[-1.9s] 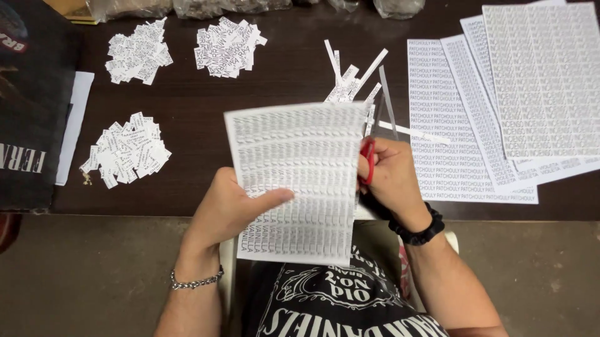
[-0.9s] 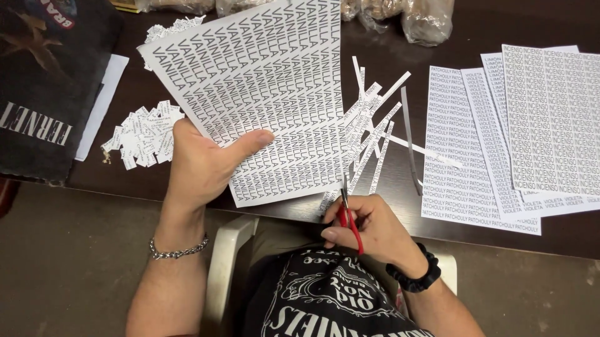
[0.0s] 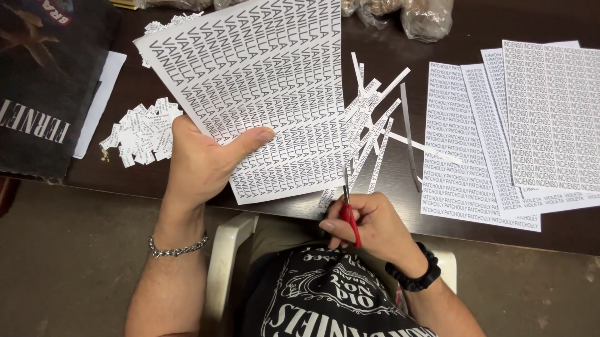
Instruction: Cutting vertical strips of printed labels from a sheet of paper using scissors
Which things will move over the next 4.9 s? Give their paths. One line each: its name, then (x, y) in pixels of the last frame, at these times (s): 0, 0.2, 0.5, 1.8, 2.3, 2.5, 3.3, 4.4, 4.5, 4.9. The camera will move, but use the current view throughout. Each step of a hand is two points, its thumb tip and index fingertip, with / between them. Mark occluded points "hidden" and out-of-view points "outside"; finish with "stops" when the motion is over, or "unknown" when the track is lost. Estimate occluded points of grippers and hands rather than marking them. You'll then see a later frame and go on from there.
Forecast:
white VAINILLA label sheet: (261, 101) (261, 102) (281, 113) (318, 120) (297, 121) (294, 115) (307, 117) stops
red-handled scissors: (348, 208) (348, 206) (351, 206) (378, 198) (362, 201) (360, 201) (366, 199) (358, 206) stops
left hand: (287, 147)/(270, 138) (289, 148)/(271, 138) (294, 149)/(275, 138) (304, 153)/(264, 169) (277, 157)/(257, 176) (274, 147)/(259, 160) (288, 151)/(256, 177) (299, 152)/(291, 132) (299, 153)/(290, 132) (299, 146)/(293, 130)
right hand: (320, 228)/(325, 229) (320, 226)/(326, 231) (321, 224)/(326, 226) (352, 206)/(350, 211) (334, 211)/(335, 209) (332, 211)/(333, 210) (337, 210)/(338, 208) (327, 215)/(330, 219) stops

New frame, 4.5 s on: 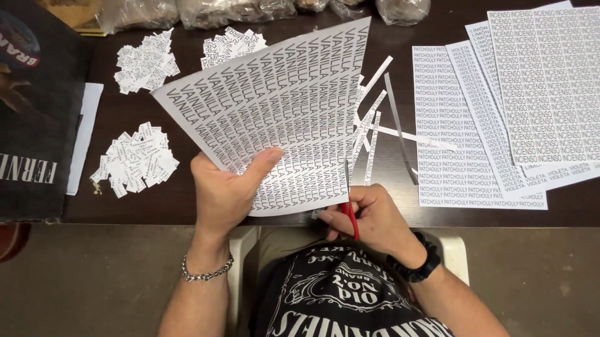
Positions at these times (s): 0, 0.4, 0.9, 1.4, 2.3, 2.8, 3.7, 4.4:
white VAINILLA label sheet: (282, 123) (281, 123) (289, 130) (295, 138) (297, 148) (300, 160) (298, 166) (302, 180)
left hand: (279, 159)/(268, 138) (278, 152)/(269, 136) (279, 170)/(274, 167) (286, 172)/(279, 171) (292, 176)/(285, 177) (298, 181)/(289, 184) (286, 169)/(277, 174) (293, 170)/(287, 176)
right hand: (318, 219)/(322, 221) (318, 218)/(321, 221) (316, 216)/(317, 212) (319, 217)/(321, 208) (325, 215)/(328, 204) (329, 209)/(332, 199) stops

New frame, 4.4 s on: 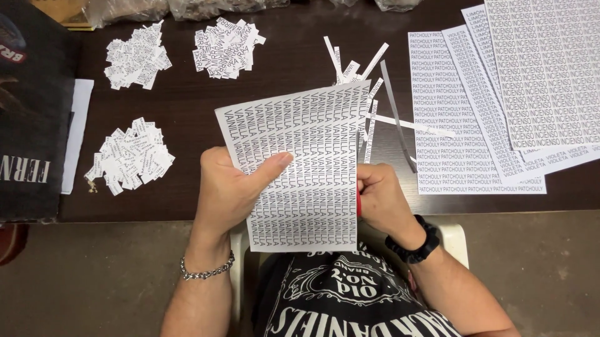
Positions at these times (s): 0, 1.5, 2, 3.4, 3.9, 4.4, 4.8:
white VAINILLA label sheet: (300, 168) (308, 195) (303, 185) (318, 192) (292, 188) (287, 163) (218, 98)
red-handled scissors: (358, 185) (367, 176) (364, 160) (395, 181) (372, 174) (373, 158) (358, 189)
left hand: (290, 158)/(285, 165) (304, 176)/(296, 184) (292, 173)/(286, 180) (197, 200)/(186, 193) (111, 255)/(98, 264) (282, 232)/(268, 184) (228, 146)/(214, 134)
right hand: (327, 197)/(331, 187) (324, 186)/(329, 167) (328, 167)/(335, 160) (354, 193)/(364, 183) (331, 190)/(344, 177) (329, 169)/(341, 149) (332, 217)/(330, 198)

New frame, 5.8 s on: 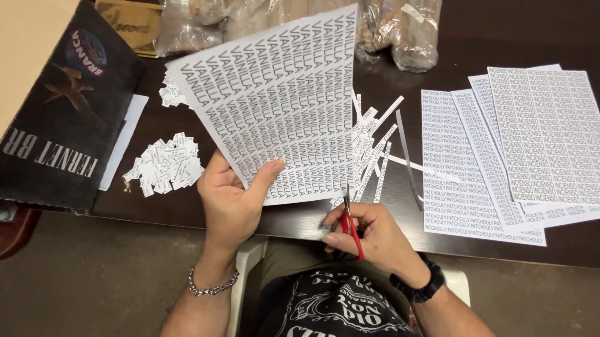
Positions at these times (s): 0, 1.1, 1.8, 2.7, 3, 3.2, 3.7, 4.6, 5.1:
white VAINILLA label sheet: (282, 108) (283, 110) (298, 119) (309, 133) (309, 134) (312, 140) (313, 145) (311, 161) (312, 168)
red-handled scissors: (349, 220) (352, 216) (357, 217) (361, 217) stops
left hand: (278, 165)/(258, 143) (279, 166)/(259, 144) (294, 169)/(271, 143) (307, 179)/(281, 148) (306, 180)/(279, 147) (308, 184)/(284, 153) (307, 189)/(285, 157) (311, 200)/(287, 166) (309, 206)/(288, 172)
right hand: (325, 244)/(323, 227) (324, 238)/(328, 231) (328, 233)/(331, 233) (330, 230)/(334, 233) (330, 229)/(332, 231) (331, 232)/(333, 228) (331, 229)/(332, 228) (326, 237)/(326, 226) (327, 228)/(345, 235)

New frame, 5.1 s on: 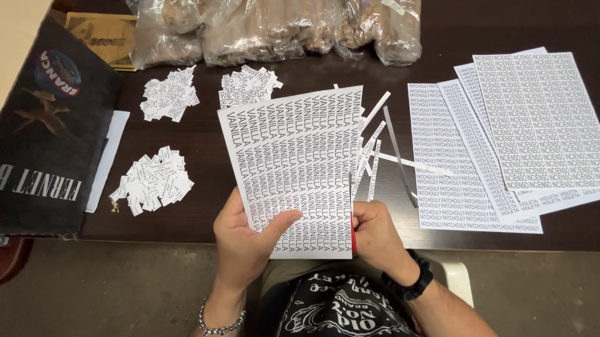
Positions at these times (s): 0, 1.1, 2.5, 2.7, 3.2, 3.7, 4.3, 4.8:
white VAINILLA label sheet: (298, 174) (305, 193) (297, 212) (300, 212) (300, 206) (298, 209) stops
red-handled scissors: (352, 215) (358, 219) (352, 229) (353, 226) (352, 220) (352, 223) (349, 221) (350, 218)
left hand: (298, 214)/(274, 180) (304, 229)/(284, 191) (292, 196)/(281, 203) (292, 197)/(281, 189) (292, 193)/(289, 192) (291, 193)/(235, 224) (290, 192)/(241, 222) (293, 197)/(241, 223)
right hand: (319, 233)/(338, 239) (323, 234)/(362, 238) (319, 244)/(339, 241) (318, 241)/(357, 243) (323, 235)/(361, 235) (317, 238)/(333, 240) (316, 234)/(325, 235) (315, 232)/(342, 237)

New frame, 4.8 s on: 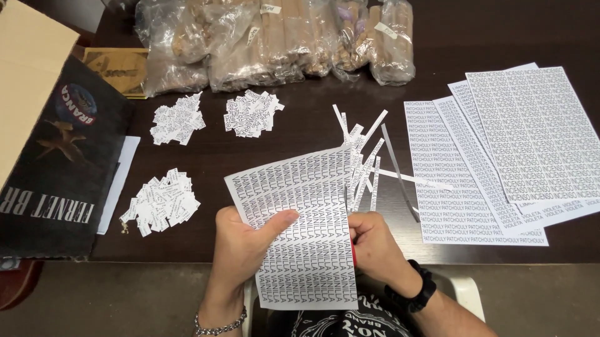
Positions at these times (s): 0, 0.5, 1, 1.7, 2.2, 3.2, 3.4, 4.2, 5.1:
white VAINILLA label sheet: (299, 230) (297, 233) (298, 243) (297, 248) (298, 251) (298, 249) (297, 245) (294, 177) (268, 138)
red-handled scissors: (352, 234) (349, 231) (349, 229) (348, 227) (347, 223) (347, 214) (351, 196) (374, 212) (345, 239)
left hand: (295, 214)/(245, 240) (295, 217)/(259, 240) (296, 222)/(243, 241) (295, 226)/(241, 238) (298, 227)/(252, 244) (299, 226)/(297, 218) (298, 226)/(289, 229) (297, 219)/(290, 199) (285, 193)/(259, 169)
right hand: (318, 249)/(345, 252) (314, 242)/(320, 239) (316, 241)/(341, 245) (313, 239)/(323, 237) (315, 234)/(337, 238) (313, 224)/(324, 225) (327, 206)/(345, 217) (337, 222)/(346, 204) (321, 258)/(322, 249)

